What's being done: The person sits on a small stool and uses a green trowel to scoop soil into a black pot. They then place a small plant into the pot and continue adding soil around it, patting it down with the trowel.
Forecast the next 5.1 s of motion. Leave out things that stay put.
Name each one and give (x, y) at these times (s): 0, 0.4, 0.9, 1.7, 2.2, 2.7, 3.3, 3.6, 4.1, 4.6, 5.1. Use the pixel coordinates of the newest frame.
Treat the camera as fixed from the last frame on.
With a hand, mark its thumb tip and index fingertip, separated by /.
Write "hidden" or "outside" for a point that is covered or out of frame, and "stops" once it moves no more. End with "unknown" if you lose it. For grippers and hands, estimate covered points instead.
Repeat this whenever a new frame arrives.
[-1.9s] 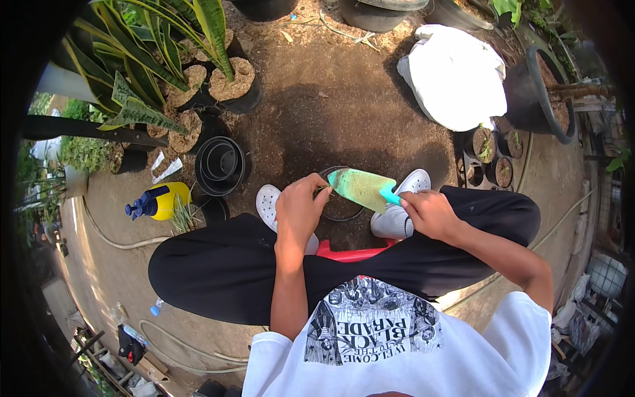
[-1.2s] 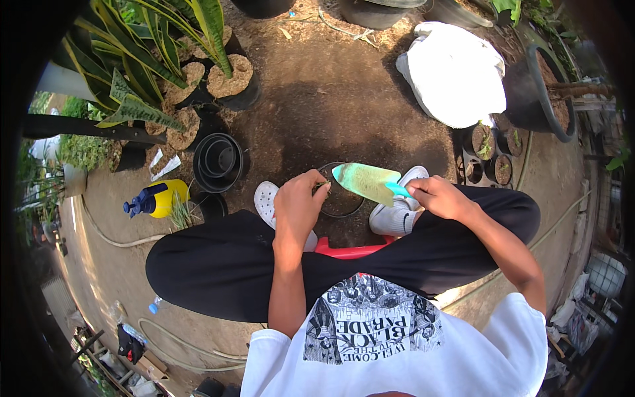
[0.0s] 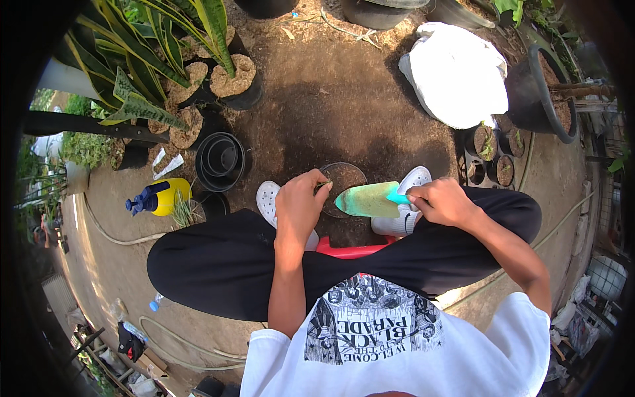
green garden trowel: (375, 199) (379, 179) (376, 182) (375, 197) (399, 142) (393, 134) stops
small green seedling: (322, 185) (325, 182) (322, 182) (322, 182) (329, 190) (335, 197) (352, 190) (354, 188) (347, 194) (349, 194) (341, 180)
left hand: (328, 184)/(321, 183) (330, 182)/(324, 181) (329, 183)/(322, 181) (329, 182)/(324, 181) (356, 194)/(348, 193) (363, 203)/(358, 202) (355, 195)/(346, 187) (352, 201)/(345, 191) (318, 182)/(319, 175) (334, 194)/(337, 188) (335, 188)/(332, 178)
right hand: (414, 201)/(413, 198) (422, 183)/(418, 182) (414, 187)/(413, 186) (416, 194)/(412, 191) (418, 145)/(423, 145) (411, 138)/(412, 144) (418, 136)/(422, 143) (417, 135)/(420, 142) stops

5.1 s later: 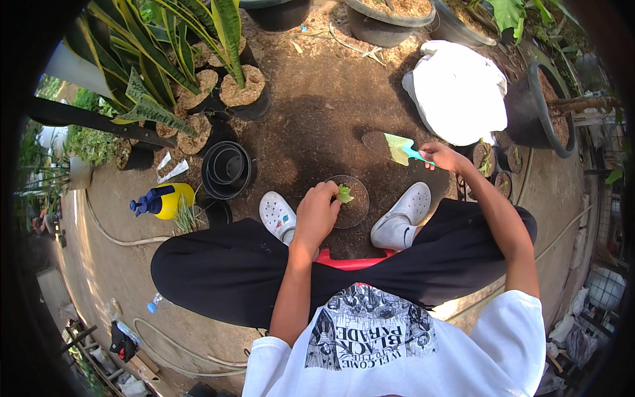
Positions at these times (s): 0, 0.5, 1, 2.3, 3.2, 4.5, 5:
green garden trowel: (399, 149) (413, 166) (369, 225) (367, 206) (369, 203) (363, 152) (380, 154)
small green seedling: (343, 195) (332, 186) stops
left hand: (337, 202)/(335, 192) (336, 190)/(332, 176) stops
right hand: (419, 152)/(418, 158) (441, 167)/(444, 176) (398, 220)/(401, 233) (399, 209)/(400, 203) (403, 204)/(407, 198) (366, 164)/(369, 164) (383, 163)/(388, 164)

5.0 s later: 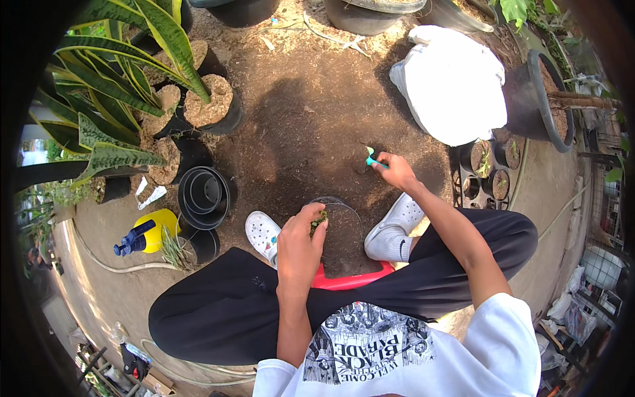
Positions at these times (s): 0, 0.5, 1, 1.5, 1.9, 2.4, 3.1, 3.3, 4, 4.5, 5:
green garden trowel: (370, 157) (372, 154) (371, 154) (380, 158) (385, 161) (363, 187) (366, 169) (378, 141) (359, 207) (369, 217) (359, 235)
small green seedling: (319, 220) (321, 221) (312, 217) (325, 225) (330, 232) (335, 235) (335, 234) (330, 233) (313, 231) stops
left hand: (323, 223)/(318, 206) (326, 223)/(321, 206) (317, 219)/(311, 203) (327, 227)/(324, 210) (352, 243)/(352, 234) (349, 245)/(351, 236) (352, 247)/(353, 235) (350, 246)/(351, 234) (322, 229)/(308, 214) (320, 227)/(310, 214) (320, 225)/(313, 216)
right hand: (373, 167)/(379, 166) (378, 164)/(383, 162) (387, 165)/(394, 161) (403, 168)/(408, 170) (414, 171)/(418, 174) (399, 194)/(401, 190) (400, 178)/(402, 176) (409, 158)/(414, 153) (396, 216)/(400, 210) (405, 219)/(410, 215) (396, 235)/(401, 230)

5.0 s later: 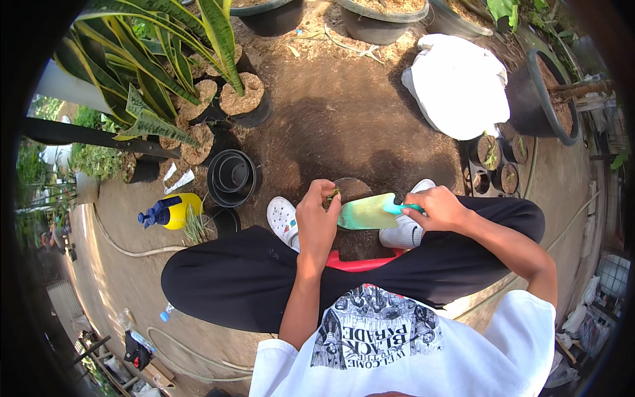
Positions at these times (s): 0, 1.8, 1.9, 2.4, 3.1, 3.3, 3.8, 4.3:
green garden trowel: (372, 211) (371, 214) (370, 213) (368, 207) (382, 194) (384, 188) (369, 186) (371, 184)
left hand: (336, 196)/(330, 188) (300, 182)/(276, 164) (311, 188)/(289, 170) (333, 204)/(324, 189) (327, 204)/(322, 199) (332, 207)/(326, 204) (338, 203)/(334, 199) (338, 200)/(332, 195)
right hand: (407, 212)/(411, 208) (402, 214)/(406, 207) (402, 213)/(406, 207) (405, 209)/(409, 204) (418, 194)/(420, 190) (419, 189)/(422, 185) (402, 187)/(405, 184) (405, 186)/(409, 183)

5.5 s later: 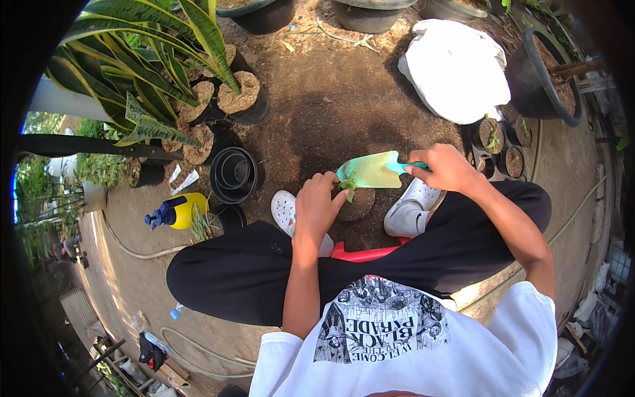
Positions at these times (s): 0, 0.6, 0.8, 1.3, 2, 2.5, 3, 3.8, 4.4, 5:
small green seedling: (347, 188) (344, 184) (338, 186) (338, 187) (347, 192) (342, 197) (340, 200) (341, 188) (356, 196) (358, 200)
left hand: (343, 195)/(336, 182) (338, 190)/(333, 187) (330, 194)/(325, 190) (336, 195)/(327, 189) (343, 198)/(341, 187) (332, 193)/(329, 185) (332, 209)/(323, 202) (345, 194)/(344, 170) (330, 191)/(331, 180) (348, 202)/(346, 193)
right hand: (410, 169)/(414, 167) (412, 171)/(415, 167) (413, 174)/(415, 170) (413, 176)/(414, 172) (415, 176)/(418, 171) (417, 172)/(419, 167) (420, 166)/(423, 163) (420, 166)/(424, 164) (421, 165)/(421, 160) (422, 161)/(425, 158)

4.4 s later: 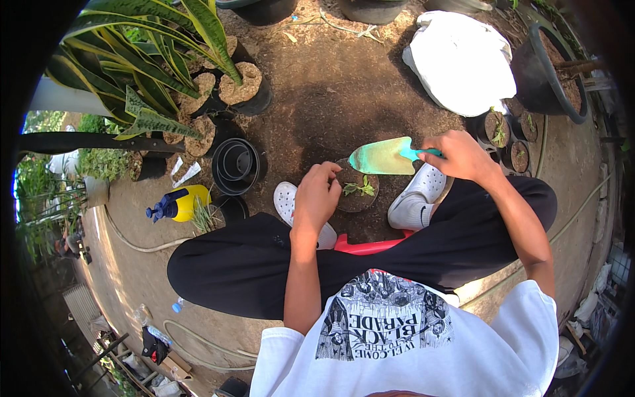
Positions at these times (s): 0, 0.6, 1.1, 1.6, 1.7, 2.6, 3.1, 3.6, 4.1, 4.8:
green garden trowel: (388, 157) (389, 152) (388, 154) (388, 155) (388, 155) (393, 167) (381, 180) (397, 171) (410, 140) (388, 139)
small green seedling: (359, 188) (362, 191) (345, 184) (345, 172) (344, 171) (341, 173) (338, 169) (349, 181) stops
left hand: (333, 183)/(335, 171) (351, 193)/(349, 184) (337, 184)/(333, 176) (338, 177)/(333, 172) (338, 177)/(332, 171) (340, 174)/(333, 173) (342, 174)/(337, 174) (349, 187)/(340, 178) (346, 193)/(335, 175) (311, 169)/(299, 158)
right hand: (426, 157)/(426, 152) (427, 153)/(429, 149) (426, 155)/(428, 151) (426, 155)/(429, 152) (426, 155)/(429, 152) (431, 163)/(432, 157) (416, 180)/(417, 175) (433, 166)/(433, 160) (440, 143)/(445, 139) (377, 147)/(386, 127)

